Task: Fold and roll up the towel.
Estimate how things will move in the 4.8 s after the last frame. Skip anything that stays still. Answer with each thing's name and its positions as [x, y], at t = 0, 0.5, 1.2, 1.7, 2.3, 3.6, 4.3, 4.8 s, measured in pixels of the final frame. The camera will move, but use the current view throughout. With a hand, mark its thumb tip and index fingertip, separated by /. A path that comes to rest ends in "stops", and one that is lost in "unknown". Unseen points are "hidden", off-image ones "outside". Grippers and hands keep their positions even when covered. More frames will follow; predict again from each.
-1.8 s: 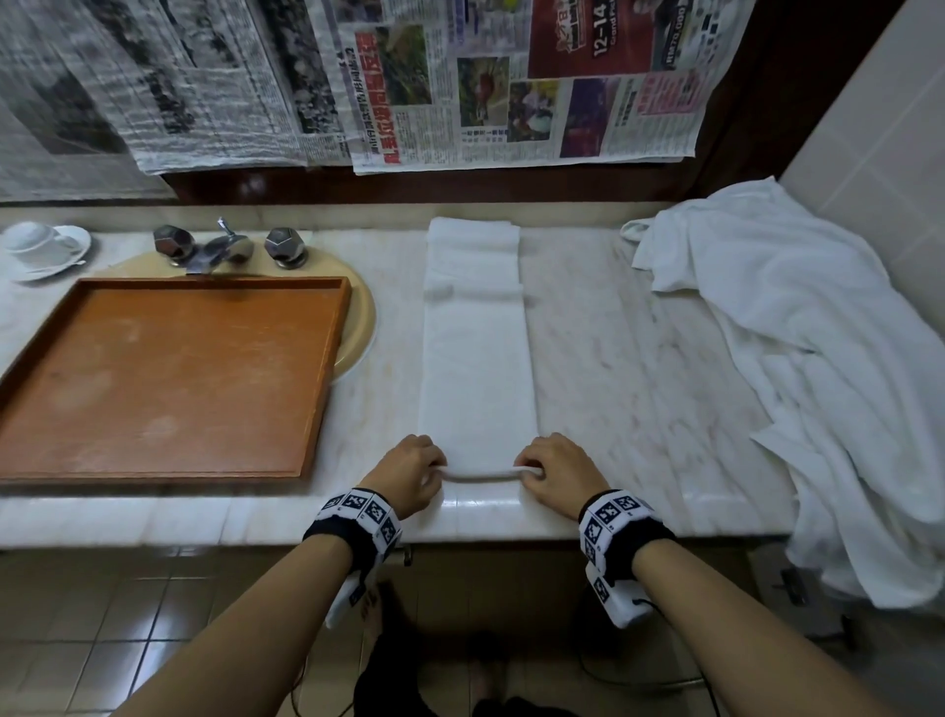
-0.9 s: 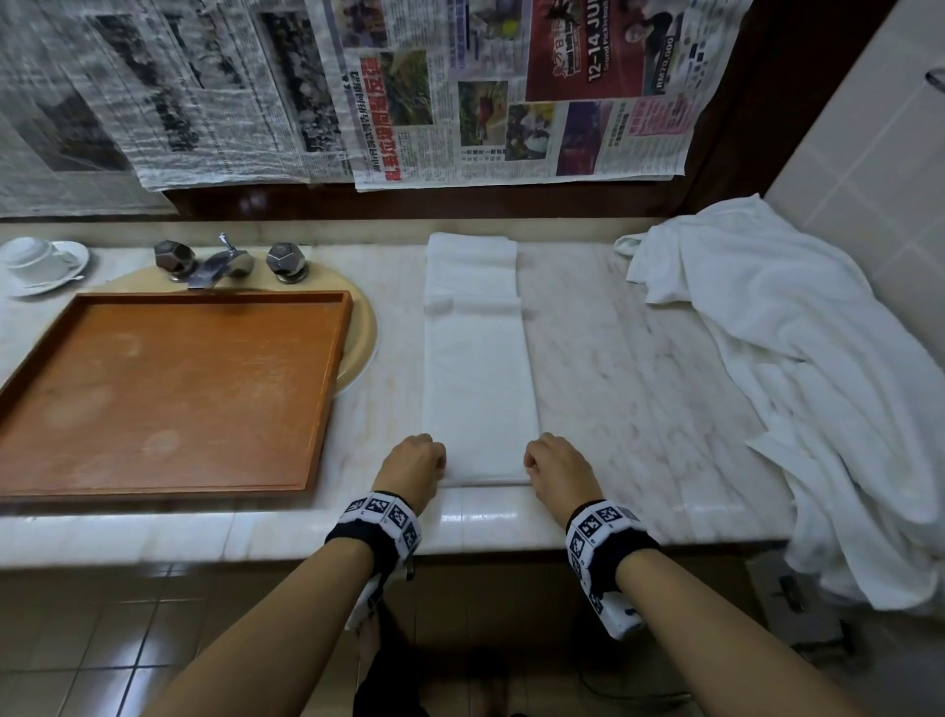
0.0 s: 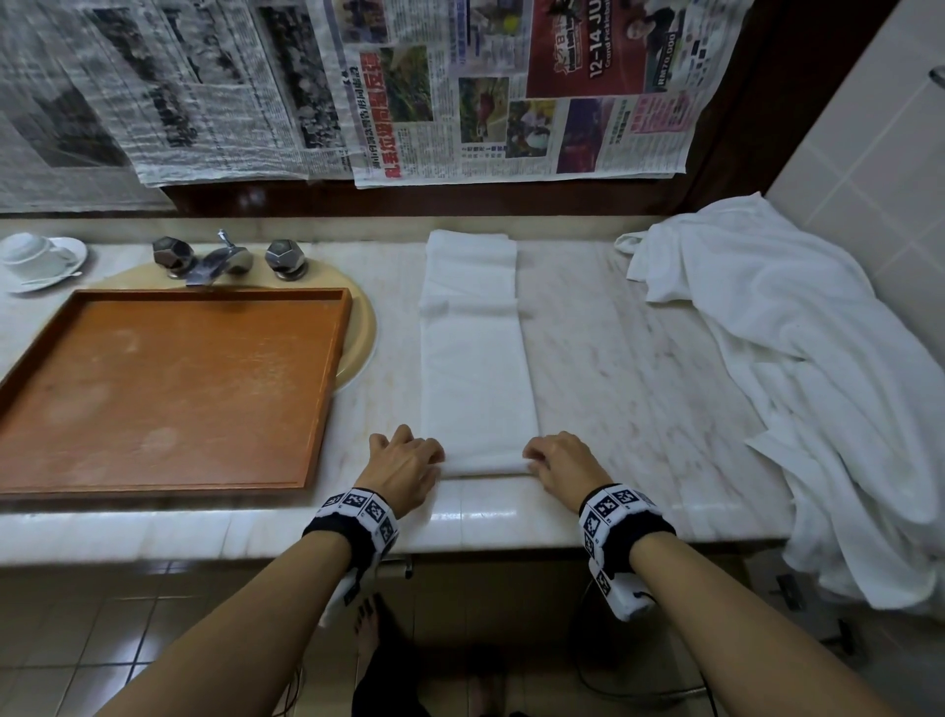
left hand: [440, 462]/[441, 455] [433, 452]/[442, 456] [445, 459]/[443, 449] [437, 452]/[445, 456] [451, 457]/[445, 451] [449, 458]/[455, 450] [467, 467]/[459, 459] [472, 451]/[472, 449]
right hand: [530, 462]/[526, 459] [542, 474]/[532, 471] [523, 457]/[519, 457] [524, 464]/[518, 463] [524, 466]/[508, 457] [512, 463]/[498, 453] [496, 487]/[496, 469] [515, 461]/[496, 449]

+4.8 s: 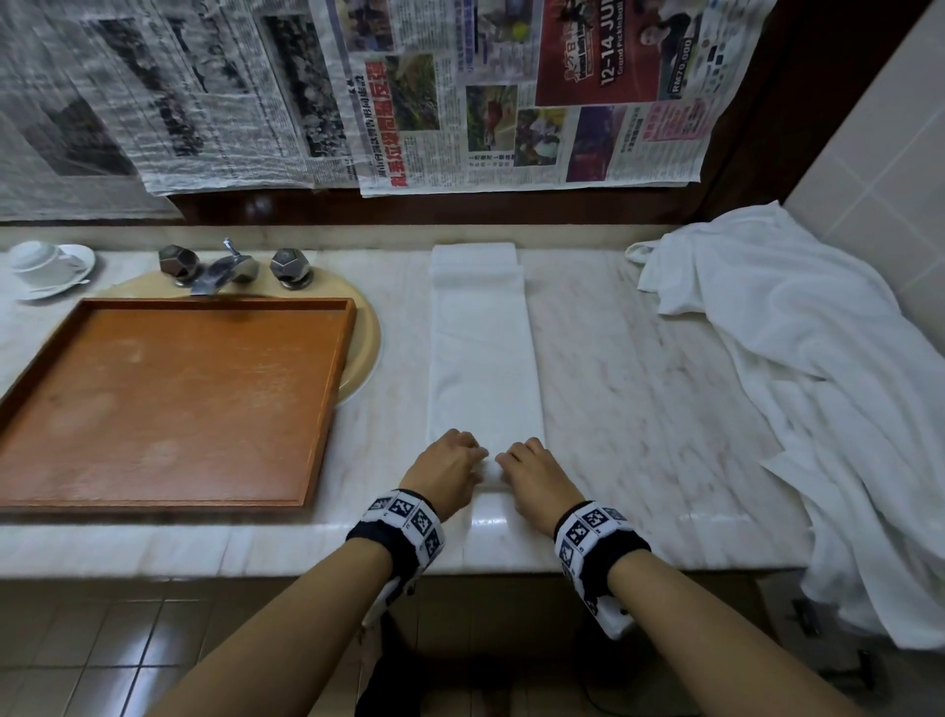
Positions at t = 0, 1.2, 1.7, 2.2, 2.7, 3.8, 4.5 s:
white hand towel: [484, 368] [482, 363] [482, 361] [481, 377] [482, 380] [481, 386] [484, 397]
left hand: [476, 470]/[475, 467] [466, 468]/[482, 454] [469, 464]/[481, 452] [476, 474]/[481, 463] [480, 479]/[484, 456] stops
right hand: [520, 481]/[500, 467] [512, 499]/[500, 455] [508, 502]/[502, 452] [520, 476]/[497, 452] [516, 463]/[494, 445] [512, 453]/[492, 437] [510, 460]/[496, 432]

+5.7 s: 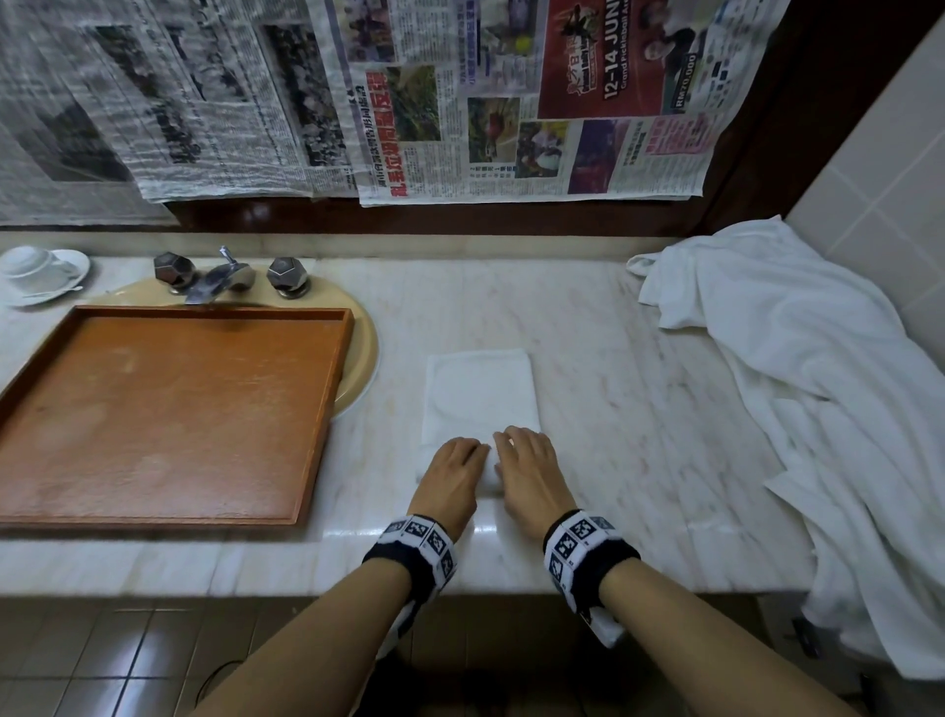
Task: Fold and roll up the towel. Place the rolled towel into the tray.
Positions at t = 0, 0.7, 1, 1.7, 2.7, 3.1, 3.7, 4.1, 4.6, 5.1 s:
white hand towel: [481, 421] [479, 426] [480, 423] [484, 441] [487, 440] [488, 432] [448, 434] [322, 406] [267, 429] [281, 433]
left hand: [464, 481]/[481, 457] [458, 497]/[475, 459] [461, 457]/[477, 433] [465, 451]/[478, 435] [467, 476]/[469, 400] [482, 467]/[469, 410] [433, 459]/[431, 429] [333, 452]/[310, 404] [292, 420]/[274, 450] [301, 418]/[273, 437]
right hand: [507, 473]/[499, 445] [504, 462]/[493, 444] [513, 464]/[494, 438] [515, 479]/[497, 445] [504, 489]/[498, 406] [493, 465]/[498, 413] [454, 464]/[461, 427] [337, 443]/[348, 374] [351, 494]/[383, 453] [346, 496]/[382, 452]

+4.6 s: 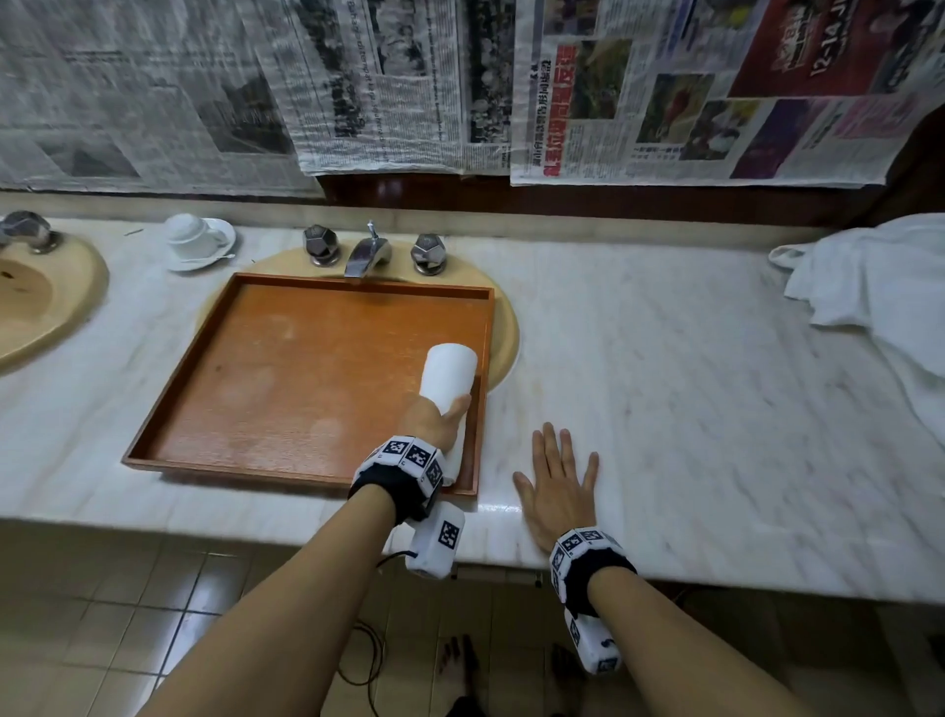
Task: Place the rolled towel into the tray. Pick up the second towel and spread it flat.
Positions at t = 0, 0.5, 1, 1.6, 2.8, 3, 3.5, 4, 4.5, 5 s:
white hand towel: [444, 402] [454, 407] [457, 422] stops
white hand towel with small label: [918, 303] [918, 303] [918, 303] [918, 303] [918, 303] [918, 303] outside outside outside outside
left hand: [465, 396]/[445, 423] [475, 394]/[437, 410] [381, 395]/[390, 425] [376, 474]/[387, 493] [643, 374]/[647, 400] [834, 400]/[834, 409] outside outside outside unknown
right hand: [523, 471]/[540, 433] [520, 473]/[539, 432] [518, 473]/[541, 434] [517, 475]/[540, 435] [714, 394]/[698, 391] [925, 434]/[906, 419] outside outside unknown

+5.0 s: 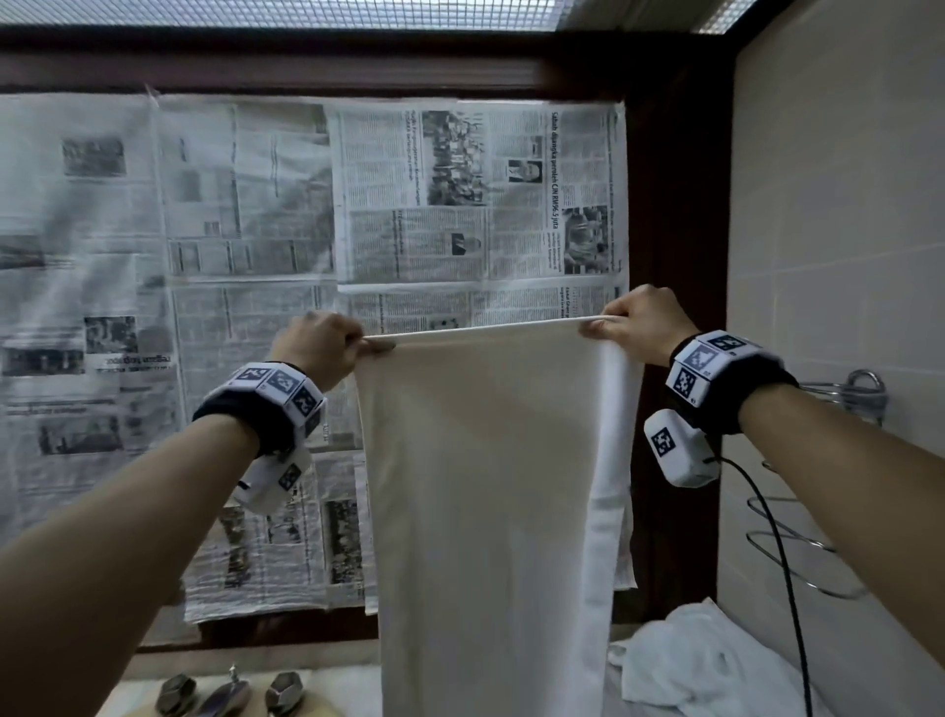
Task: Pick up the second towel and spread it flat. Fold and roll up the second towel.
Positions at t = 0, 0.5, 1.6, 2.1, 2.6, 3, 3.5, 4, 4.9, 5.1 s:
white hand towel with small label: [495, 525] [481, 496] outside outside outside outside outside outside outside outside
left hand: [370, 341]/[352, 360] [319, 273]/[325, 293] [420, 601]/[421, 613] outside outside outside outside outside outside outside
right hand: [579, 325]/[610, 341] [622, 267]/[625, 287] [569, 605]/[573, 613] outside outside outside outside outside outside outside

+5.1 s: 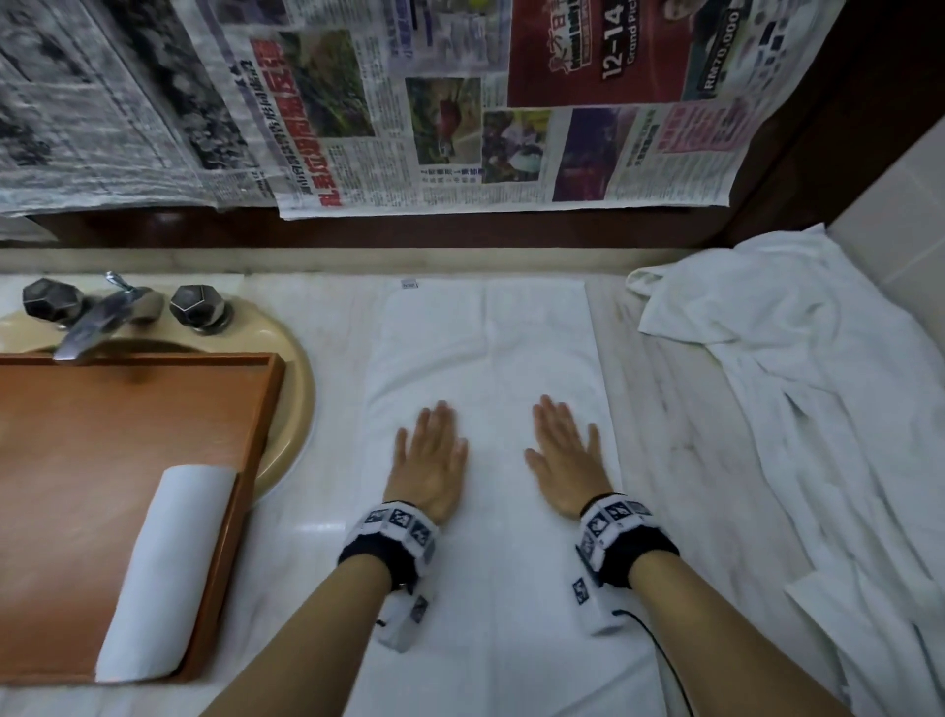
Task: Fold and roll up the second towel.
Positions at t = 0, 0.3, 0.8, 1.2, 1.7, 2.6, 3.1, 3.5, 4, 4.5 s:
white hand towel with small label: [493, 488] [496, 473] [496, 443] [495, 432] [492, 419] [490, 425] [491, 495] [491, 504] [493, 511] [492, 512]
left hand: [465, 442]/[450, 407] [502, 405]/[490, 376] [488, 353]/[480, 333] [485, 334]/[479, 315] [497, 315]/[492, 296] [421, 307]/[401, 279] [392, 416]/[377, 384] [443, 530]/[439, 483] [466, 622]/[449, 558] [471, 553]/[459, 501]
right hand: [523, 450]/[531, 408] [501, 413]/[507, 373] [515, 371]/[523, 339] [517, 357]/[521, 323] [499, 335]/[503, 302] [538, 320]/[557, 289] [577, 421]/[598, 385] [518, 544]/[524, 491] [508, 640]/[515, 575] [496, 567]/[505, 511]

